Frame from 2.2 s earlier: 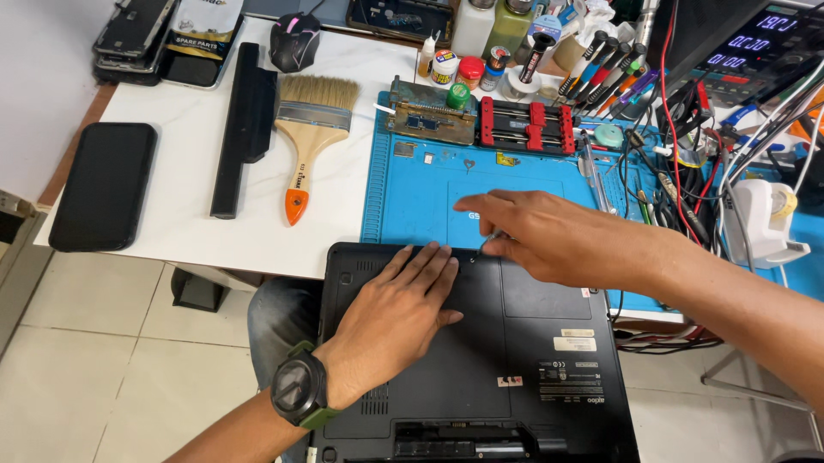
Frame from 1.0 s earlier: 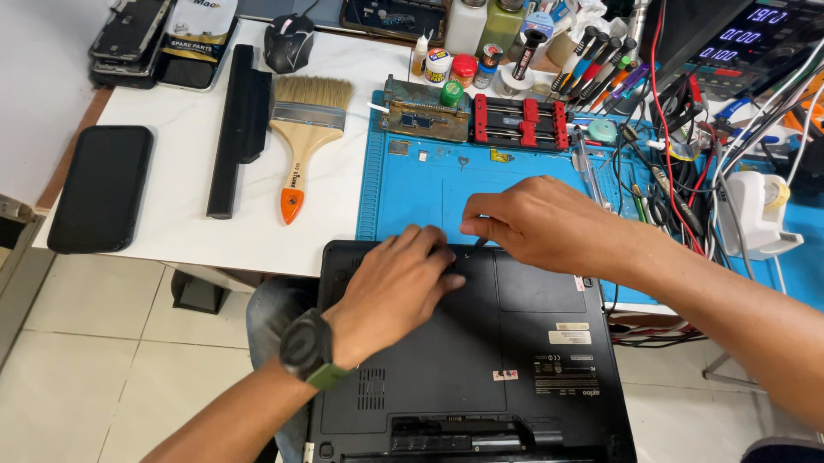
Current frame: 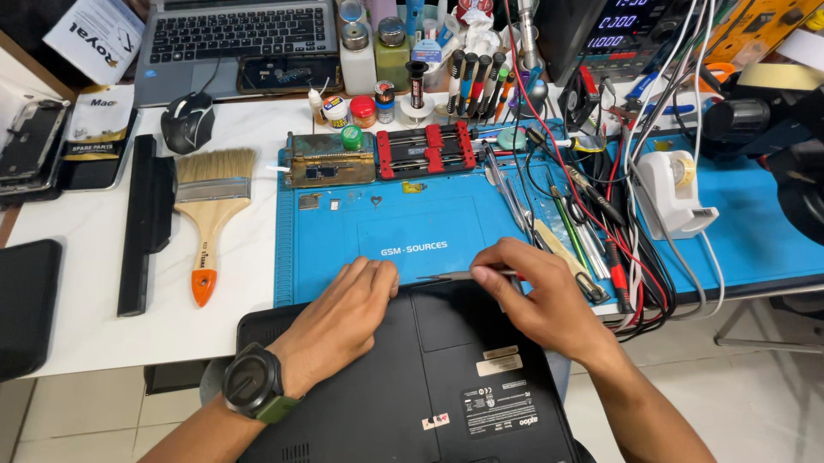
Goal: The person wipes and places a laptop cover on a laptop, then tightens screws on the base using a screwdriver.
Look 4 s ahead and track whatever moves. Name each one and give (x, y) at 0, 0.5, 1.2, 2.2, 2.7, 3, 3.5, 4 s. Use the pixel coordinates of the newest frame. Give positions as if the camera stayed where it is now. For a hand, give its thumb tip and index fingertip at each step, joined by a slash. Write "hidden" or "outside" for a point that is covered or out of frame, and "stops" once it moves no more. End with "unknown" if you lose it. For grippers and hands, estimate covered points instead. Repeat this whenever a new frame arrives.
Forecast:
red and black PCB holder: (425, 149) (425, 149) (408, 155) (299, 231) (293, 245) (294, 243) (297, 239) (275, 244)
silver precision screwdriver with red cap: (474, 274) (501, 258) hidden hidden (490, 164) (509, 168) (506, 171) (511, 175)
left hand: (350, 310)/(385, 305) (374, 291)/(386, 311) (367, 250)/(389, 242) (301, 261)/(294, 174) (309, 293)/(263, 200) (308, 294)/(263, 201) (309, 281)/(275, 201) (427, 207)/(427, 187)
right hand: (476, 272)/(474, 275) (508, 253)/(504, 258) (424, 189)/(416, 127) (322, 263)/(314, 201) (478, 170)/(470, 166) (505, 190)/(514, 162) (495, 176)/(493, 165) (510, 179)/(501, 170)

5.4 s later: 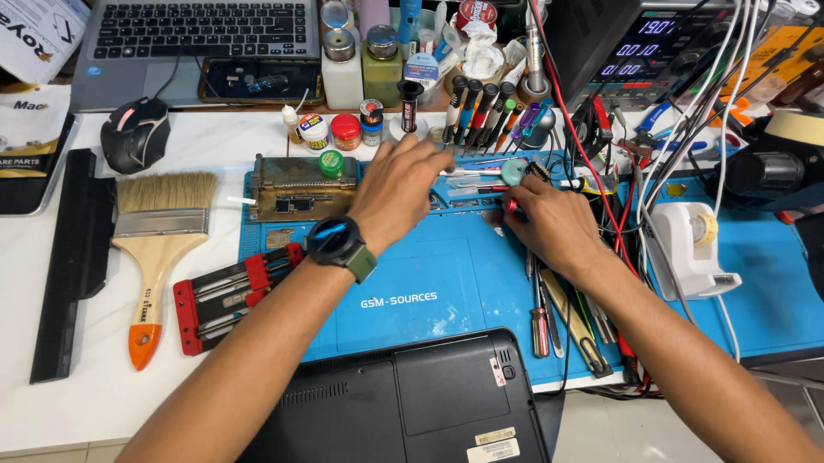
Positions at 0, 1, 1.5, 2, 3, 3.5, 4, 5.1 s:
brass board fixture with green knob: (305, 189) (305, 189) (305, 189) (305, 189) (305, 189) (305, 189) (306, 196) (315, 166)
silver precision screwdriver with red cap: (514, 206) (433, 289) (426, 277) (524, 194) (600, 169) (489, 211) (500, 204) (525, 235)
thin black cable: (566, 289) (396, 270) (408, 255) (502, 220) (534, 220) hidden hidden hidden
left hand: (420, 184)/(449, 164) (327, 261)/(338, 249) (352, 272)/(359, 264) (413, 219)/(419, 207) (441, 154)/(449, 148) (333, 166)/(350, 155) (328, 236)/(314, 148) (322, 221)/(327, 119)
right hand: (510, 218)/(512, 205) (410, 295)/(403, 290) (420, 272)/(413, 271) (517, 185)/(512, 185) (603, 152)/(577, 158) (501, 220)/(489, 201) (516, 216)/(506, 203) (524, 238)/(510, 214)

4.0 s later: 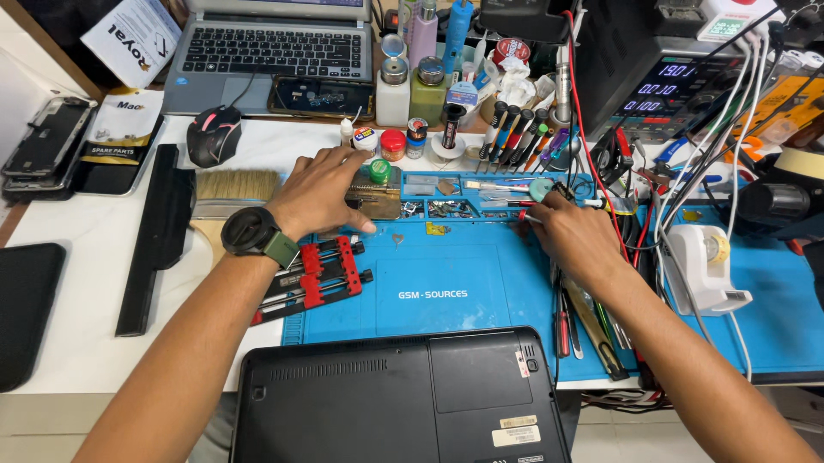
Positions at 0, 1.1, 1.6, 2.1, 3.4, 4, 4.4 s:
brass board fixture with green knob: (360, 194) (375, 167) (513, 267) (501, 272) (490, 272) stops
silver precision screwdriver with red cap: (528, 216) (552, 242) (569, 244) (561, 240) (559, 239) (509, 242) (380, 187)
left hand: (376, 232)/(369, 156) (378, 214)/(389, 129) (506, 302)/(516, 233) (501, 313)/(515, 224) (315, 152)/(338, 144) (318, 166)/(346, 156) (316, 162)/(338, 153)
right hand: (543, 227)/(533, 215) (551, 245)/(539, 223) (558, 243)/(551, 218) (554, 242)/(546, 217) (553, 241)/(541, 218) (531, 247)/(509, 190) (373, 197)/(372, 180)

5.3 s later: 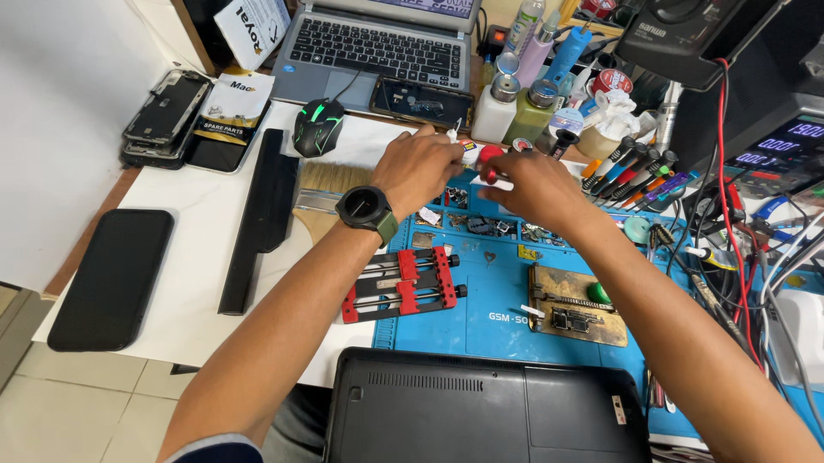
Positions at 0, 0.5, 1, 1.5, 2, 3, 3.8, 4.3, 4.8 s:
silver precision screwdriver with red cap: (497, 180) (502, 190) (505, 161) (510, 189) (502, 211) (518, 205) (587, 205) (594, 210) (596, 215)
left hand: (458, 166)/(456, 167) (460, 169)/(458, 166) (451, 184)/(449, 184) (449, 181)/(449, 181) (438, 211)/(436, 212) (424, 213)/(419, 213) (483, 224)/(471, 220) (477, 215)/(461, 219) (472, 224)/(465, 223)
right hand: (487, 192)/(486, 178) (492, 198)/(496, 188) (508, 171)/(507, 166) (504, 194)/(502, 187) (502, 215)/(495, 210) (519, 209)/(511, 201) (583, 211)/(575, 202) (588, 213)/(580, 202) (592, 222)/(583, 213)

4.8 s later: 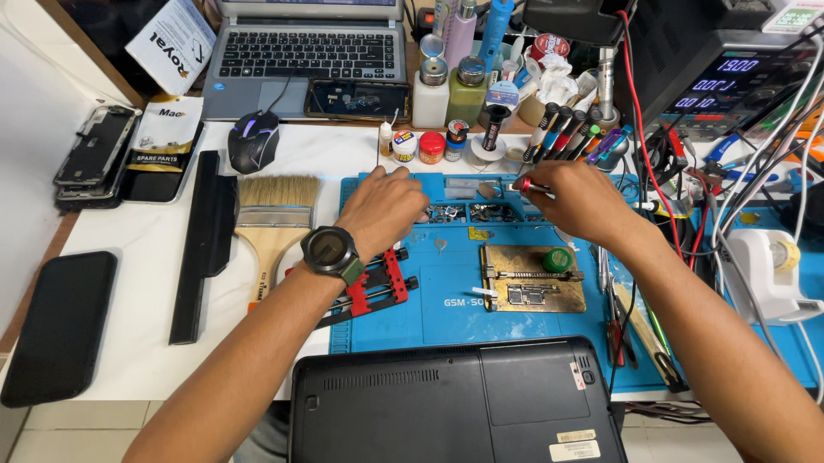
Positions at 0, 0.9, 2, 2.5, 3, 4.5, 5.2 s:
red and black PCB holder: (367, 286) (367, 286) (367, 286) (367, 286) (367, 286) (342, 291) (443, 245)
brass board fixture with green knob: (533, 279) (533, 279) (527, 278) (521, 275) (522, 275) (394, 200) (388, 197)
silver precision screwdriver with red cap: (536, 186) (584, 244) (551, 237) (511, 240) (502, 238) (358, 162) (737, 368)
left hand: (419, 215)/(412, 215) (310, 348)/(326, 319) (291, 423)/(298, 408) (290, 426)/(299, 411) (289, 426)/(298, 410) (335, 330)/(327, 272) (440, 290)/(432, 207)
right hand: (532, 194)/(525, 186) (557, 242)/(539, 247) (550, 276)/(540, 266) (521, 276)/(511, 268) (525, 275)/(514, 269) (392, 192)/(386, 190) (699, 389)/(678, 358)

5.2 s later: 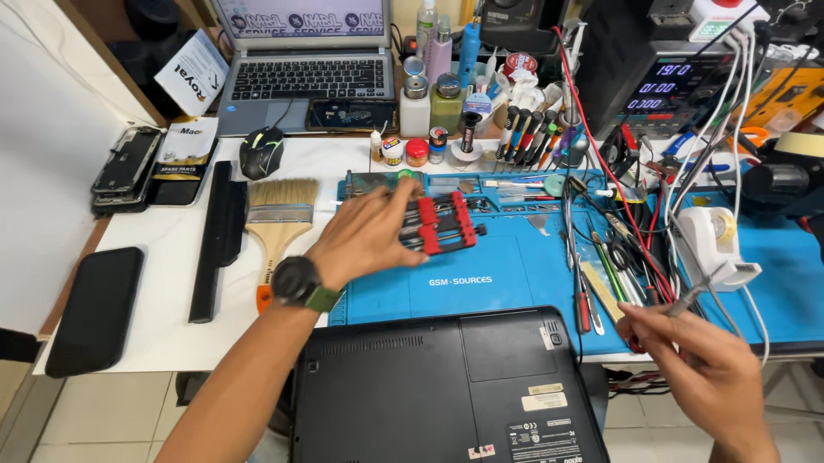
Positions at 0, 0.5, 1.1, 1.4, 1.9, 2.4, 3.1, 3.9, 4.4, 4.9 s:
red and black PCB holder: (425, 226) (486, 191) (480, 191) (471, 191) stops
silver precision screwdriver with red cap: (672, 310) (750, 368) (714, 368) (646, 383) (611, 385) (771, 394) (668, 348) (647, 348) (511, 422) (521, 433)
left hand: (424, 265)/(414, 193) (473, 222)/(482, 154) (466, 220)/(473, 161) (493, 231)/(499, 183) (519, 306)/(515, 295) (620, 347)/(607, 324) (611, 293)/(598, 282) (420, 298)/(426, 273) outside/(352, 426) outside/(352, 429)
right hand: (644, 331)/(625, 307) (703, 369)/(697, 347) (677, 376)/(671, 350) (620, 386)/(611, 366) (579, 393)/(581, 380) (752, 373)/(760, 371) (644, 350)/(647, 329) (650, 370)/(675, 337) (532, 419)/(529, 405) (531, 440)/(534, 425)

